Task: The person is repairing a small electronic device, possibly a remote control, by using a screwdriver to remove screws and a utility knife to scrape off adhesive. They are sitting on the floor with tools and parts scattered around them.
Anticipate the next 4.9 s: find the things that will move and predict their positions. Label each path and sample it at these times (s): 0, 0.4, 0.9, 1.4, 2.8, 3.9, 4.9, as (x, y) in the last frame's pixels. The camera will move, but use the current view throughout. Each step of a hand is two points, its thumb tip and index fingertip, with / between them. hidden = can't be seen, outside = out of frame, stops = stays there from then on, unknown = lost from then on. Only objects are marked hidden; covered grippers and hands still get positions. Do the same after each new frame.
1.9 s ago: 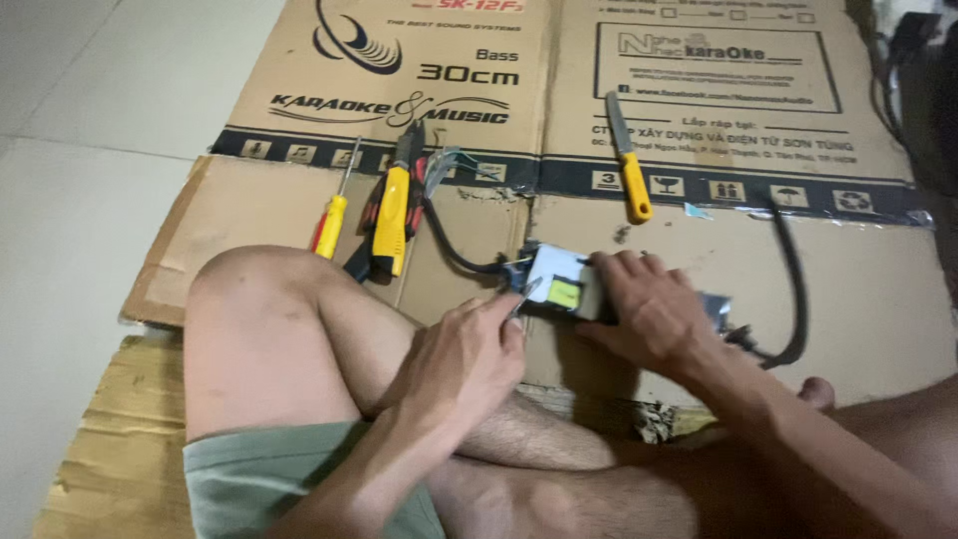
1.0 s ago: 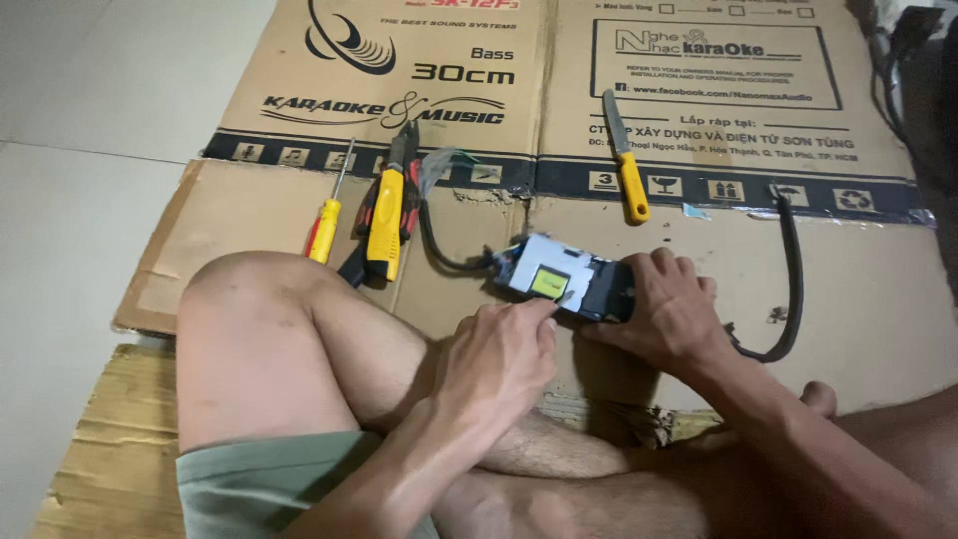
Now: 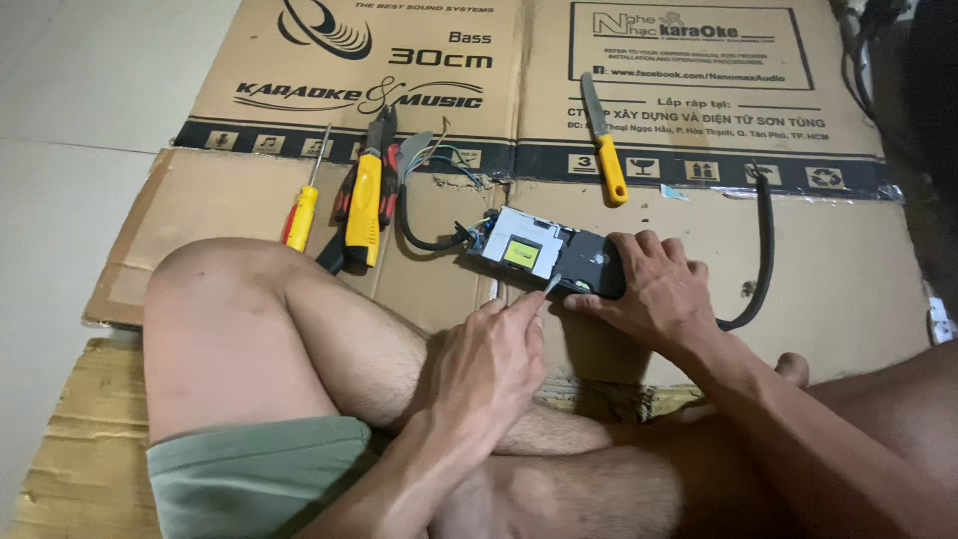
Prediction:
black power adapter with cables: (578, 260) (576, 260) (580, 253) (581, 250) (589, 254) (579, 257) (585, 213)
amber-handled screwdriver: (539, 301) (541, 303) (549, 294) (555, 293) hidden (490, 278) (498, 284)
left hand: (534, 326)/(544, 310) (531, 328)/(541, 297) (538, 324)/(549, 297) (558, 307)/(560, 293) (548, 253)/(554, 265) (494, 288)/(499, 289) (492, 294)/(500, 293)
right hand: (567, 303)/(612, 243) (566, 302)/(614, 245) (579, 301)/(617, 241) (579, 296)/(618, 243) (579, 299)/(615, 242) (613, 212)/(620, 214) (612, 228)/(620, 220)

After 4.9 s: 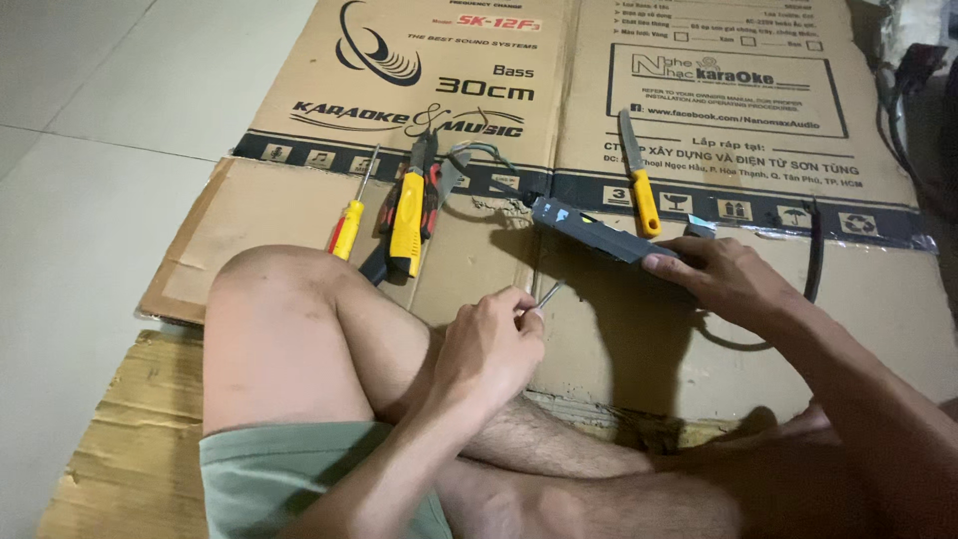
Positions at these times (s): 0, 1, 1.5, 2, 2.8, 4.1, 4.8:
black power adapter with cables: (621, 244) (607, 279) (608, 281) (610, 282) (613, 286) (609, 283) (599, 283)
left hand: (530, 317)/(536, 316) (524, 311)/(529, 307) (530, 327)/(541, 320) (535, 318)/(542, 316) (547, 299)/(551, 300) (537, 287)/(539, 297) (537, 292)/(541, 299)
right hand: (648, 261)/(654, 253) (604, 331)/(639, 258) (601, 328)/(639, 264) (600, 329)/(640, 265) (596, 330)/(637, 267) (596, 330)/(637, 268) (581, 298)/(599, 262)

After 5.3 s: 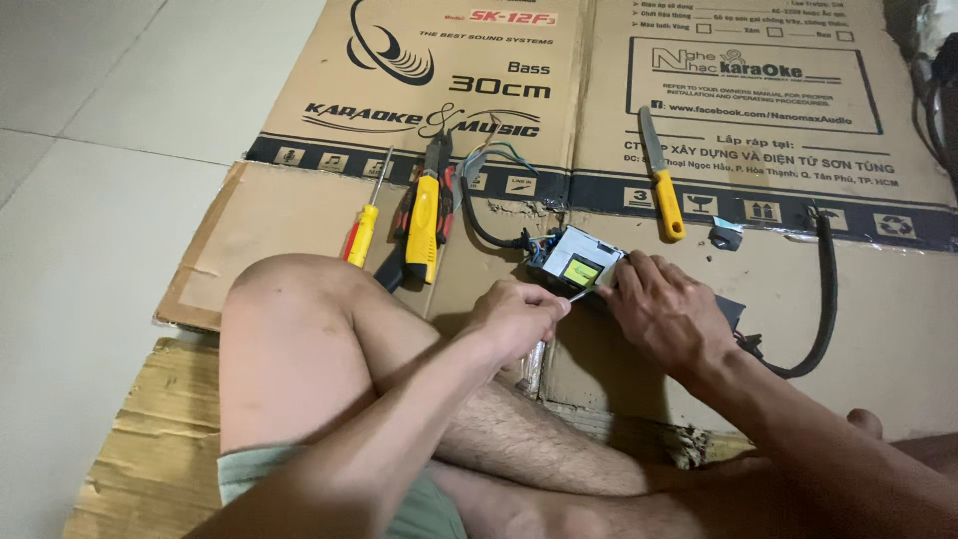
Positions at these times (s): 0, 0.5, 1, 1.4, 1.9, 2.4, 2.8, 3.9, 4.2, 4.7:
black power adapter with cables: (617, 286) (618, 285) (620, 285) (621, 286) (618, 287) (617, 281) (631, 292) (616, 310) stops
notched silver metal plate: (587, 252) (587, 252) (587, 252) (587, 252) (587, 252) (587, 252) (564, 244) (557, 250) (556, 253) (566, 244)
amber-handled screwdriver: (566, 302) (541, 288) (533, 289) (533, 289) (528, 292) (519, 293) (533, 282) (520, 286) (523, 283) (511, 279)
left hand: (563, 314)/(567, 316) (533, 308)/(545, 314) (527, 305)/(537, 309) (527, 304)/(536, 310) (531, 310)/(531, 316) (520, 278)/(535, 296) (528, 291)/(540, 299) (514, 294)/(511, 302) (516, 300)/(511, 323) (507, 283)/(496, 311)
right hand: (606, 291)/(618, 273) (595, 300)/(624, 269) (601, 295)/(622, 271) (600, 297)/(621, 269) (599, 297)/(619, 273) (600, 289)/(620, 278) (556, 285)/(582, 233) (544, 282)/(580, 234) (550, 274)/(565, 226) (570, 281)/(585, 229)

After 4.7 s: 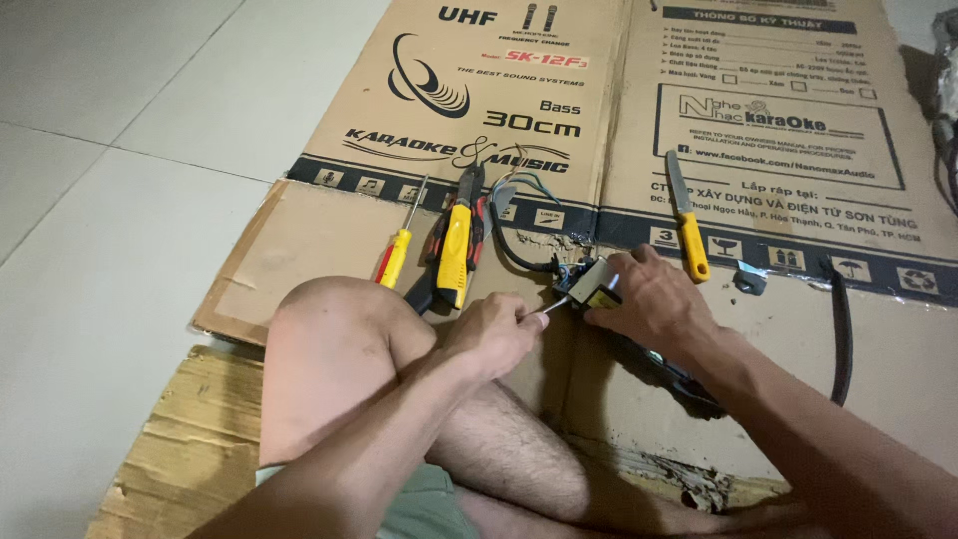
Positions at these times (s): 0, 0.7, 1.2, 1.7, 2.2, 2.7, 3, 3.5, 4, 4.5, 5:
black power adapter with cables: (644, 352) (657, 330) (636, 350) (659, 326) (665, 331) (643, 358) (639, 360) (652, 339) (649, 325) (640, 318) (648, 333)
notched silver metal plate: (594, 280) (592, 284) (586, 267) (595, 276) (590, 282) (586, 268) (596, 265) (613, 260) (628, 282) stops
amber-handled screwdriver: (542, 311) (550, 313) (555, 314) (558, 308) (557, 314) (556, 320) (555, 321) (556, 320) (575, 325) (572, 334) (569, 332)
left hand: (538, 316)/(525, 342) (565, 322)/(549, 333) (545, 315)/(522, 340) (561, 312)/(540, 334) (574, 309)/(551, 328) (564, 327)/(549, 363) (554, 320)/(543, 363) (553, 316)/(548, 355) (569, 335)/(556, 324) (579, 355)/(557, 371) (574, 347)/(557, 366)
right hand: (596, 316)/(613, 266) (594, 320)/(592, 273) (588, 305)/(569, 275) (585, 314)/(610, 275) (588, 308)/(592, 267) (583, 297)/(579, 276) (602, 298)/(600, 274) (617, 272)/(623, 268) (651, 351)/(690, 324) (627, 341)/(663, 286) (624, 345)/(647, 299)

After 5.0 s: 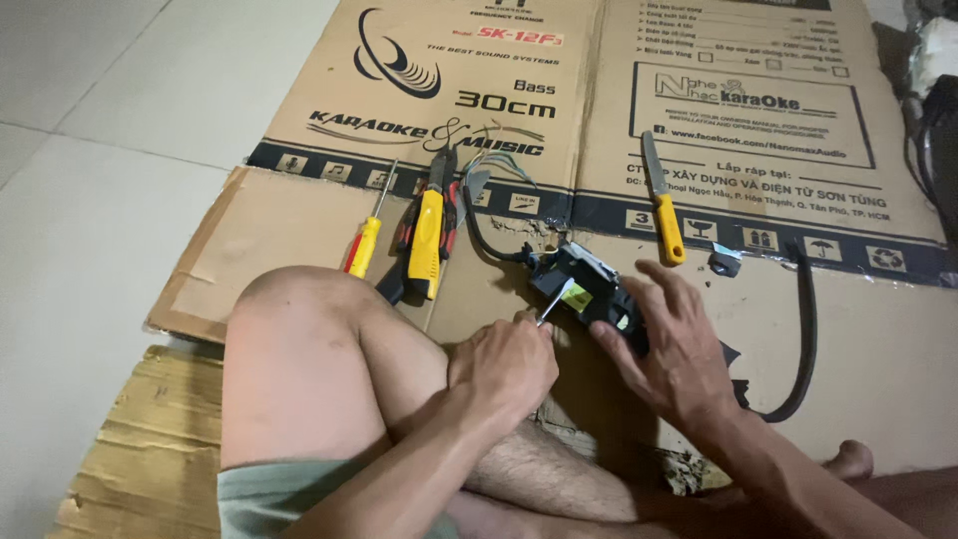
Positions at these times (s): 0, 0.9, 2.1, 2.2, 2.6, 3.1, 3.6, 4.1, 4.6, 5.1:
notched silver metal plate: (593, 266) (592, 267) (613, 251) (599, 266) (587, 264) (587, 265) (589, 265) (621, 253) (658, 248) (675, 256)
left hand: (547, 332)/(531, 352) (546, 324)/(531, 352) (547, 319)/(535, 353) (547, 323)/(533, 353) (548, 317)/(535, 350) (549, 320)/(533, 353) (546, 316)/(532, 357) (547, 321)/(540, 352) (553, 328)/(537, 352) (556, 330)/(542, 370)
right hand: (598, 329)/(620, 282) (607, 304)/(629, 292) (640, 259)/(635, 266) (630, 286)/(629, 295) (608, 297)/(614, 301) (607, 311)/(609, 313) (619, 303)/(624, 294) (641, 242)/(651, 247) (706, 260)/(686, 265) (697, 287)/(697, 277)

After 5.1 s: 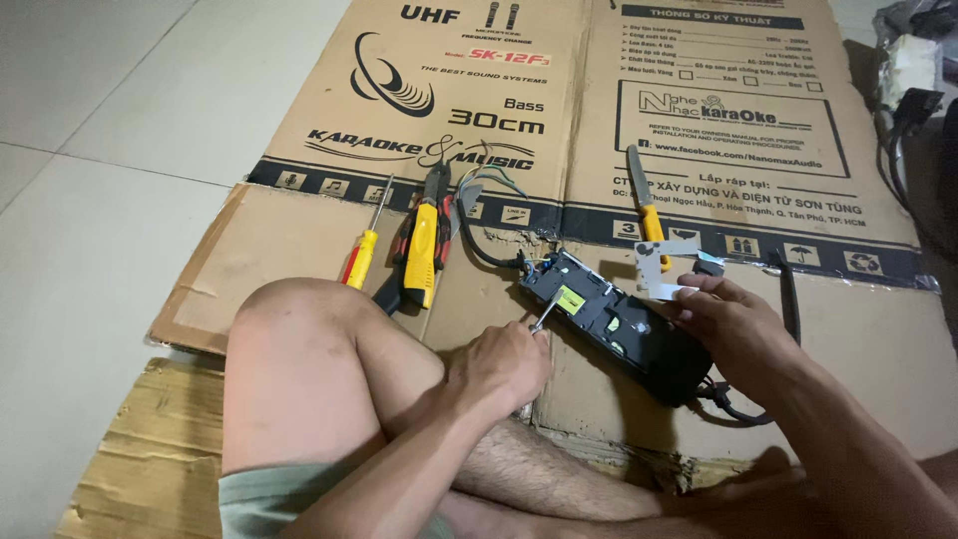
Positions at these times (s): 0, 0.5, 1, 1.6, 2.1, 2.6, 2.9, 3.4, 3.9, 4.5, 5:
notched silver metal plate: (659, 264) (663, 261) (663, 259) (635, 314) (623, 310) (633, 313) (630, 309) (639, 303) (536, 353) (612, 356) (633, 333)
amber-handled screwdriver: (537, 323) (537, 324) (536, 324) (515, 300) (543, 337) stops
yellow utility knife: (421, 247) (421, 247) (421, 247) (421, 247) (426, 231) (413, 218) (411, 222) (401, 235) stops
yellow-handled kitchen knife: (647, 208) (647, 208) (647, 208) (647, 208) (647, 208) (647, 208) (647, 208) (647, 208) (514, 228) (588, 306) (627, 370)
left hand: (545, 336)/(533, 376) (546, 336)/(533, 371) (546, 337)/(530, 367) (520, 313)/(510, 315) (465, 277)/(470, 264) (424, 247)/(401, 226) (411, 246)/(385, 227) (465, 264)/(448, 245) (558, 274)/(545, 265) (590, 337)/(583, 333) (614, 399)/(622, 376)
right hand: (681, 293)/(681, 284) (683, 293)/(682, 284) (689, 296)/(682, 278) (670, 330)/(675, 325) (656, 325)/(664, 323) (683, 314)/(670, 315) (649, 321)/(653, 320) (656, 322)/(656, 323) (552, 365)/(546, 369) (621, 373)/(615, 375) (665, 361)/(648, 363)

